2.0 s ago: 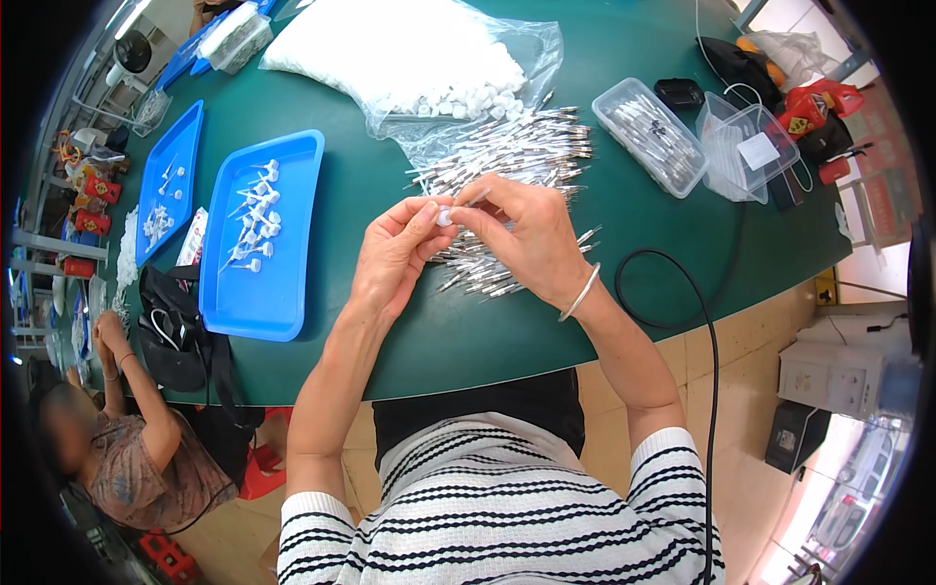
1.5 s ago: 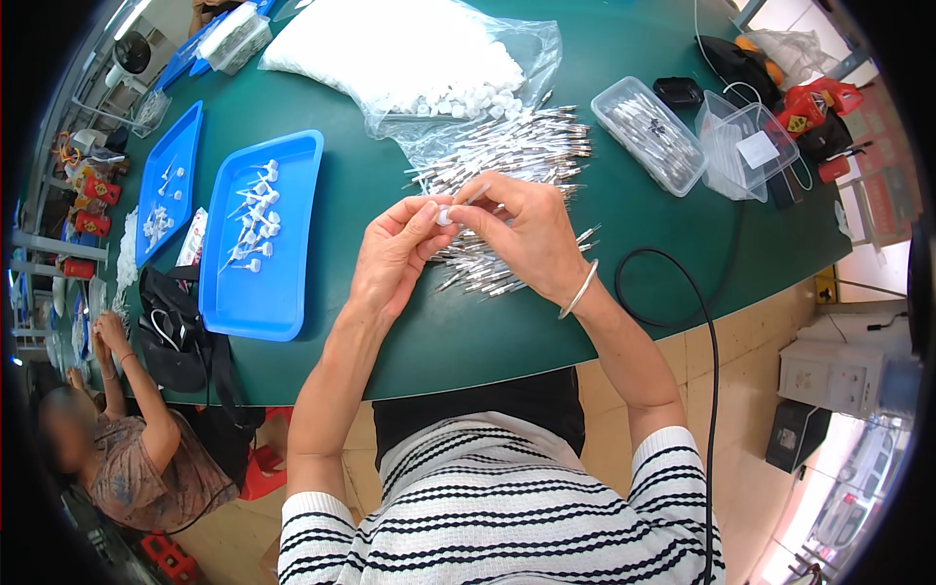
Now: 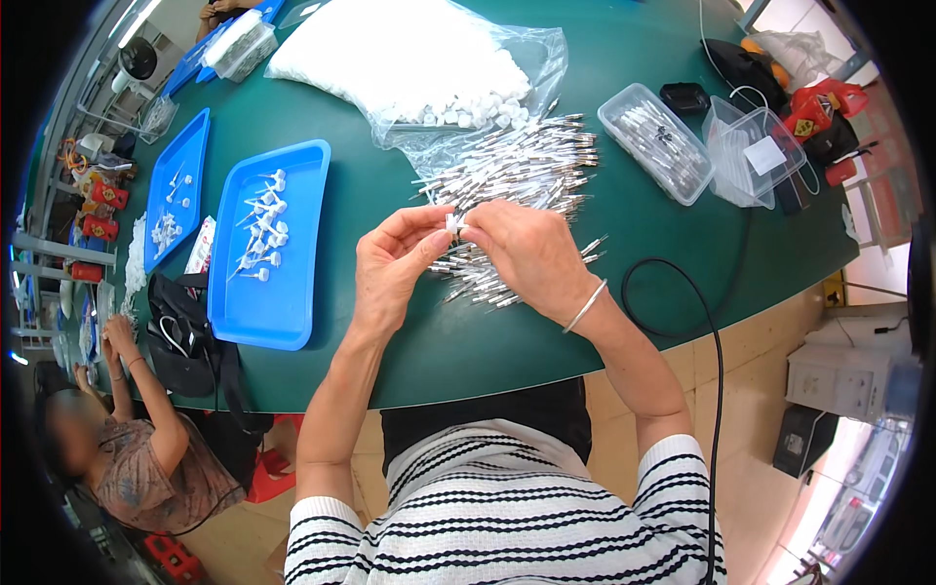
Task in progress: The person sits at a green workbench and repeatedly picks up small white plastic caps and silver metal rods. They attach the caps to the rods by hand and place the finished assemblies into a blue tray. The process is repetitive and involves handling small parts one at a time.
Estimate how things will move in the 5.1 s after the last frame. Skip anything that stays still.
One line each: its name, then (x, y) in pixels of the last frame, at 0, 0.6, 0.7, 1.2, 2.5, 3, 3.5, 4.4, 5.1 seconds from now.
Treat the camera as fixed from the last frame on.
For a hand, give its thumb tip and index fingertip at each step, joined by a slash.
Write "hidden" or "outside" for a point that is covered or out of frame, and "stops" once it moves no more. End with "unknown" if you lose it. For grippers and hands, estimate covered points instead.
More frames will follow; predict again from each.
white plastic cap with wire rods: (453, 224) (452, 230) (452, 231) (451, 230) (452, 236) (454, 248) (456, 250) (462, 233) (460, 229)
left hand: (447, 236)/(447, 208) (443, 240)/(445, 217) (445, 242)/(445, 220) (444, 242)/(439, 216) (434, 240)/(443, 230) (441, 250)/(444, 243) (444, 250)/(446, 248) (444, 239)/(447, 230) (441, 245)/(436, 228)
right hand: (470, 234)/(482, 230) (468, 239)/(480, 236) (469, 240)/(481, 236) (473, 239)/(470, 236) (464, 238)/(454, 244) (465, 247)/(457, 253) (467, 251)/(463, 258) (475, 233)/(463, 236) (478, 235)/(469, 225)

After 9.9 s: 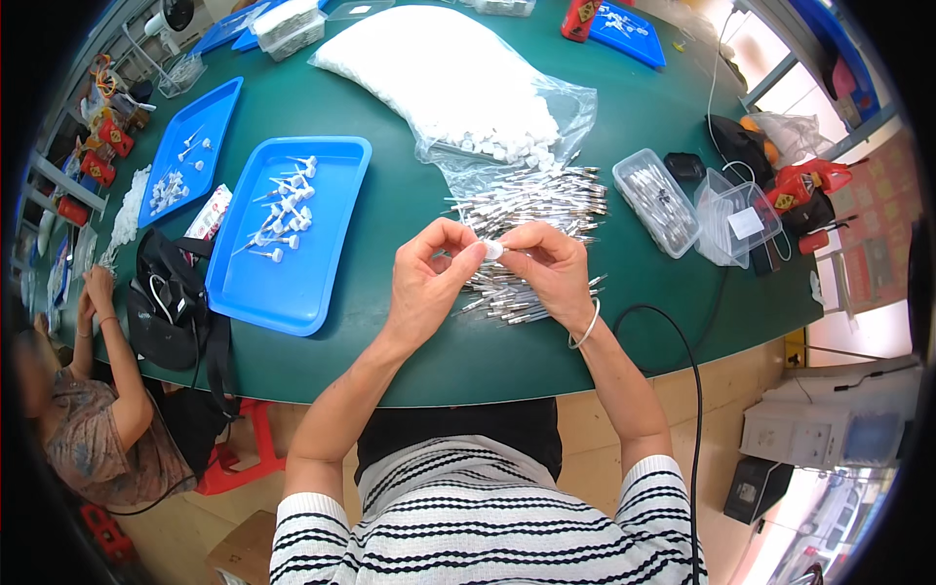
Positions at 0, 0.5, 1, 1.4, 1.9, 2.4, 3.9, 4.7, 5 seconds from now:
white plastic cap with wire rods: (491, 250) (499, 247) (499, 248) (500, 252) (436, 222) (298, 208) hidden hidden hidden
left hand: (480, 250)/(476, 250) (481, 248)/(482, 251) (479, 247)/(481, 249) (483, 246)/(487, 241) (415, 220)/(412, 220) (296, 221)/(292, 208) (439, 256)/(446, 244) (458, 258)/(460, 242) (467, 244)/(459, 226)
right hand: (501, 259)/(502, 247) (505, 256)/(507, 245) (505, 258)/(507, 247) (502, 263)/(505, 251) (524, 239)/(529, 207) (580, 402)/(566, 384) (725, 253)/(727, 249) (779, 266)/(779, 257) (822, 231)/(826, 219)

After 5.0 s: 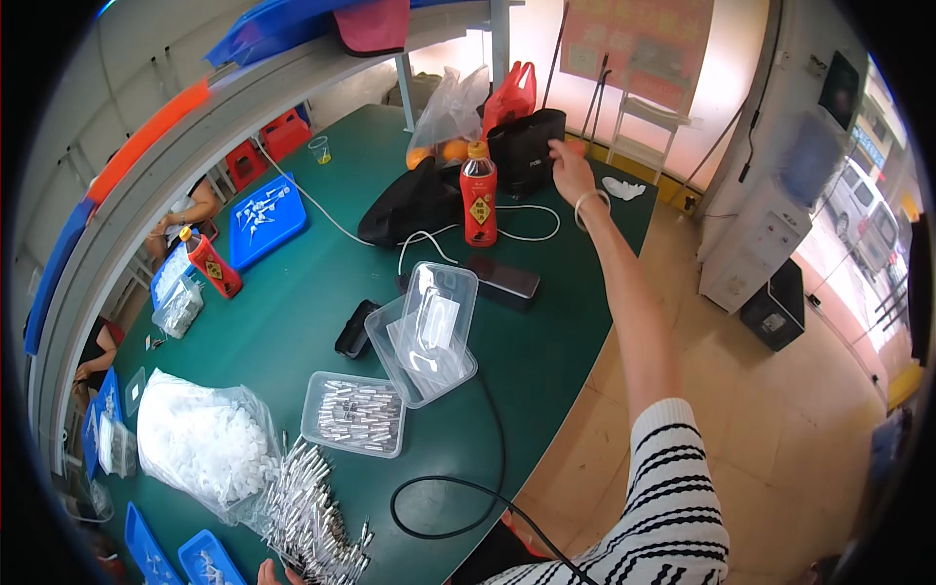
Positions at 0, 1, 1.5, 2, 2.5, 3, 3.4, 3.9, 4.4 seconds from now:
clear plastic container with white label: (439, 310) (439, 310) (439, 310) (435, 312) (407, 333) (403, 336) (394, 345) stops
clear plastic container with plastic bags inside: (418, 352) (418, 352) (418, 352) (423, 355) (404, 382) (401, 381) (386, 389) stops
clear plastic box of metal rods: (354, 414) (354, 414) (354, 414) (354, 414) (354, 414) (346, 425) (338, 433) stops
red drink bottle with yellow cap: (478, 199) (478, 199) (478, 199) (478, 199) (478, 199) (478, 199) (478, 199) (498, 202) (504, 210)
right hand: (559, 161)/(552, 143) (532, 154)/(521, 144) (527, 177)/(522, 158) (446, 342)/(441, 306) (485, 298)/(491, 246) (463, 326)/(444, 293) (468, 281)/(467, 258) (487, 211)/(515, 183) (492, 221)/(521, 194)

